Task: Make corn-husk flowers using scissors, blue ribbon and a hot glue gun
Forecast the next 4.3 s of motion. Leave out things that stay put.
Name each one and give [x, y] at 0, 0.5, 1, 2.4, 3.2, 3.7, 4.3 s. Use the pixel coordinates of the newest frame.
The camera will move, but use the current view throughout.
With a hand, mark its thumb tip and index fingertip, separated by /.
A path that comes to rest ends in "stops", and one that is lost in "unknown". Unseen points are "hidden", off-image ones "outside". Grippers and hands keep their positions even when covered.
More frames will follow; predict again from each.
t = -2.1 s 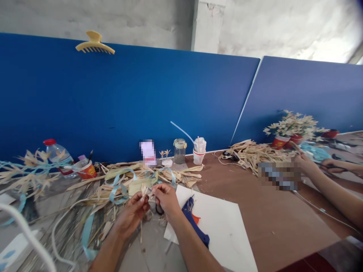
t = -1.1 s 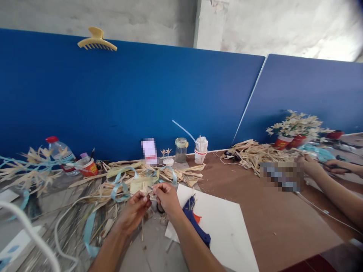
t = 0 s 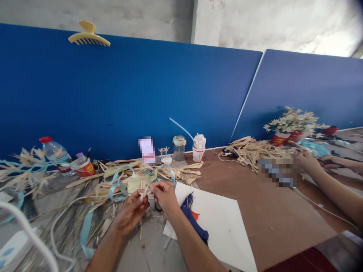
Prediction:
right hand: [152, 187]/[152, 189] [151, 189]/[149, 191] [150, 190]/[148, 191] [149, 188]/[149, 191] [145, 190]/[147, 196] [148, 189]/[149, 196] [149, 189]/[150, 197]

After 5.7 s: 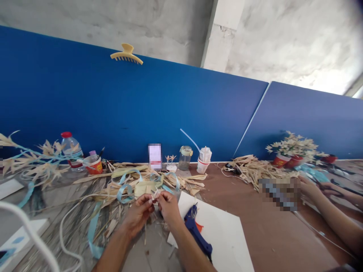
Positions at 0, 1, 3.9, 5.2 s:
small corn-husk flower: [155, 197] [150, 195] [155, 208] [154, 198]
thin corn-husk strip: [146, 233] [146, 223] [152, 195] [153, 192]
left hand: [154, 201]/[152, 199] [149, 195]/[146, 194] unknown
right hand: [157, 195]/[157, 202] [150, 211]/[148, 212] [153, 203]/[162, 212] [155, 192]/[153, 208]

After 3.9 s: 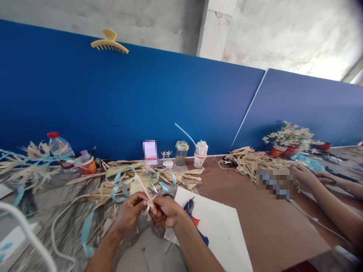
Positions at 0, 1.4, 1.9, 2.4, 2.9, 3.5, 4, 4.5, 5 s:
small corn-husk flower: [150, 206] [148, 196] [145, 196] [141, 196] [147, 196] [148, 195] stops
thin corn-husk strip: [146, 193] [148, 189] [153, 190] [151, 195] [150, 197] stops
right hand: [148, 201]/[156, 210] [150, 189]/[148, 206] [155, 190]/[161, 204] [151, 188]/[151, 196] [150, 193]/[150, 197] [150, 193]/[149, 199] [151, 193]/[151, 199] stops

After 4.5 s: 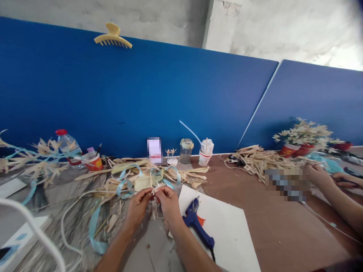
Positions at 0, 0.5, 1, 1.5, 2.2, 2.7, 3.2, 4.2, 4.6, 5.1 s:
blue hot glue gun: [196, 221] [196, 221] [196, 221] [196, 221] [196, 221] [196, 221] [196, 221] [196, 221] [196, 221] [186, 230]
left hand: [153, 192]/[155, 190] [152, 193]/[154, 194] [154, 196]/[154, 191] [154, 197]/[152, 199] [153, 196]/[152, 195] [154, 199]/[153, 198] [154, 200]/[153, 199] [153, 199]/[151, 200] stops
right hand: [156, 191]/[155, 195] [156, 190]/[156, 195] [157, 189]/[157, 194] [160, 188]/[160, 194] [158, 190]/[158, 196] [157, 191]/[158, 197] [155, 191]/[158, 198] [161, 187]/[160, 191] [165, 180]/[165, 181] [194, 219]/[197, 210]

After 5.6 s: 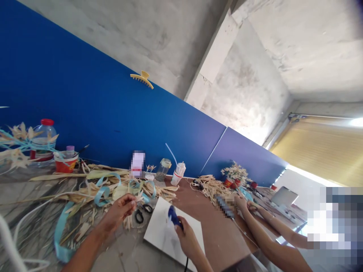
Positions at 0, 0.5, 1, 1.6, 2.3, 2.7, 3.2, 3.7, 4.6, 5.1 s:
blue hot glue gun: [175, 218] [180, 208] [168, 200] [166, 203] stops
right hand: [176, 226]/[175, 217] [180, 216]/[171, 215] [170, 208]/[160, 215] [166, 212]/[157, 219] [167, 212]/[158, 222] [167, 212]/[158, 223] [168, 211]/[160, 223] [167, 211]/[161, 222] stops

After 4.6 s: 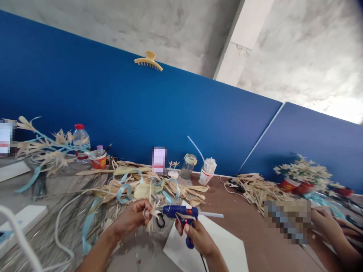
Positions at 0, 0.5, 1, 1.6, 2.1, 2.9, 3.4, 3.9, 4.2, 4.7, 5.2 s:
small corn-husk flower: [155, 212] [155, 211] [155, 211] [155, 210] [154, 207] [154, 203] [154, 207] [153, 206] [154, 205] [155, 202] [157, 207]
blue hot glue gun: [184, 215] [184, 215] [182, 216] [184, 215] [195, 214] [201, 236] [202, 240] stops
left hand: [149, 213]/[148, 213] [149, 213]/[148, 213] [149, 212]/[148, 212] [149, 213]/[148, 212] [150, 209]/[148, 210] [151, 204]/[151, 205] [150, 209]/[151, 208] [151, 206]/[151, 208] [152, 205]/[151, 207] [154, 202]/[152, 205] [154, 206]/[153, 211]
right hand: [186, 225]/[182, 234] [186, 227]/[183, 234] [185, 227]/[183, 234] [187, 226]/[179, 231] [201, 228]/[186, 222] [205, 244]/[207, 230] [157, 210]/[157, 205] [154, 209]/[151, 209] [154, 210]/[151, 207] [155, 207]/[153, 204] [158, 208]/[156, 209]

